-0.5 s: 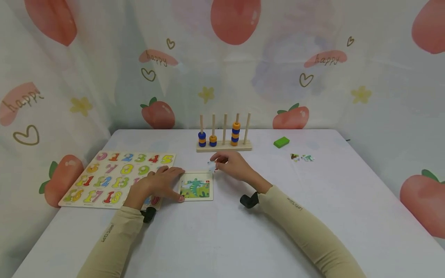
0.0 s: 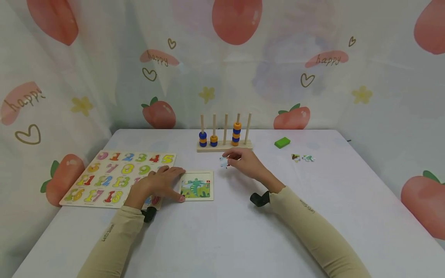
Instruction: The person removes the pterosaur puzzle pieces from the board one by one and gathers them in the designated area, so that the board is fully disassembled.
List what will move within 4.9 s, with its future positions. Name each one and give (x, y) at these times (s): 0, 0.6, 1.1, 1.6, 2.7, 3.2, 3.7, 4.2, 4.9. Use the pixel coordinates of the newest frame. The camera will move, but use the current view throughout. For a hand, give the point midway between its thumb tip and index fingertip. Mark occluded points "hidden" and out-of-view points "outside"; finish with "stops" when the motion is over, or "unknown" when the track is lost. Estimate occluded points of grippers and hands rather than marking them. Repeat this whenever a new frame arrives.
pale blue puzzle piece with red spot: (224, 162) (240, 157) (254, 155) (267, 155) (293, 152) (305, 150) (318, 150) (326, 154) (323, 160)
right hand: (233, 159) (249, 153) (263, 151) (277, 150) (303, 146) (315, 146) (329, 147) (338, 150) (334, 155)

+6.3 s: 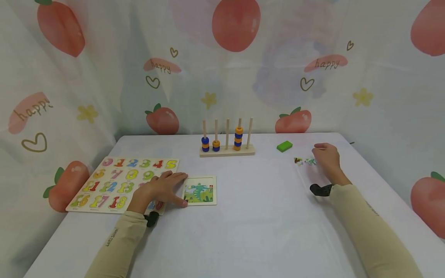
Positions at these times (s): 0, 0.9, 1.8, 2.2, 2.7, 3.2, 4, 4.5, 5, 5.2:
right hand: (323, 147) (295, 149) (272, 152) (264, 154) (252, 155) (237, 157) (217, 165) (206, 173) (202, 179) (201, 182)

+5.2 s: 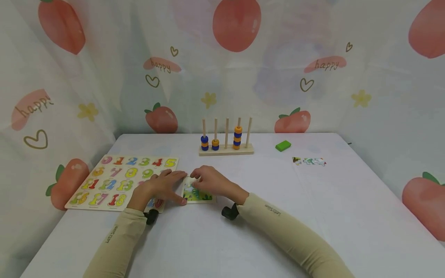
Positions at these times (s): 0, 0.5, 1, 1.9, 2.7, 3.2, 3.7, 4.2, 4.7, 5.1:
whitish puzzle piece with teal markings: (188, 188) (188, 188) (188, 188) (189, 186) (192, 182) (200, 178) (208, 172) (219, 168) (230, 164) (238, 161)
right hand: (200, 181) (197, 188) (197, 188) (199, 184) (204, 180) (211, 174) (219, 169) (229, 165) (240, 160) (247, 158)

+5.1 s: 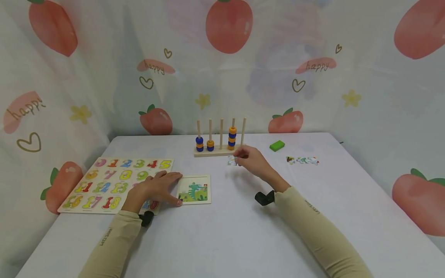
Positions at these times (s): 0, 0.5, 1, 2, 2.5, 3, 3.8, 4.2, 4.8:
whitish puzzle piece with teal markings: (232, 161) (242, 160) (251, 159) (275, 153) (288, 156) (292, 162) (292, 165) stops
right hand: (242, 158) (253, 156) (262, 155) (285, 148) (298, 150) (302, 158) (303, 163) stops

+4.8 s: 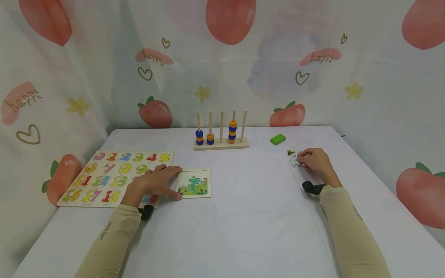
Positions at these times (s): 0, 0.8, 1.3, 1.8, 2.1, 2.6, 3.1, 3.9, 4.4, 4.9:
right hand: (305, 158) (293, 149) (273, 152) (255, 155) (245, 157) (231, 162) (218, 165) (205, 173) (202, 180) (201, 183)

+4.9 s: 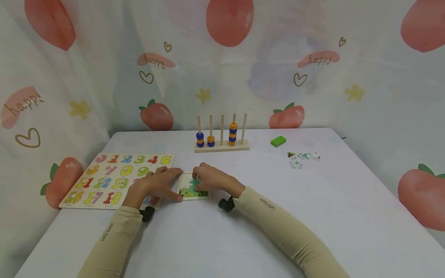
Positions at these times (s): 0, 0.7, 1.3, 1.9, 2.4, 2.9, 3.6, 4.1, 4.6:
teal pterosaur body puzzle piece: (194, 185) (194, 183) (194, 182) (197, 177) (205, 173) (213, 169) (229, 166) (242, 163) (257, 160)
right hand: (202, 184) (201, 182) (202, 177) (207, 172) (215, 167) (223, 164) (238, 160) (251, 157) (266, 155)

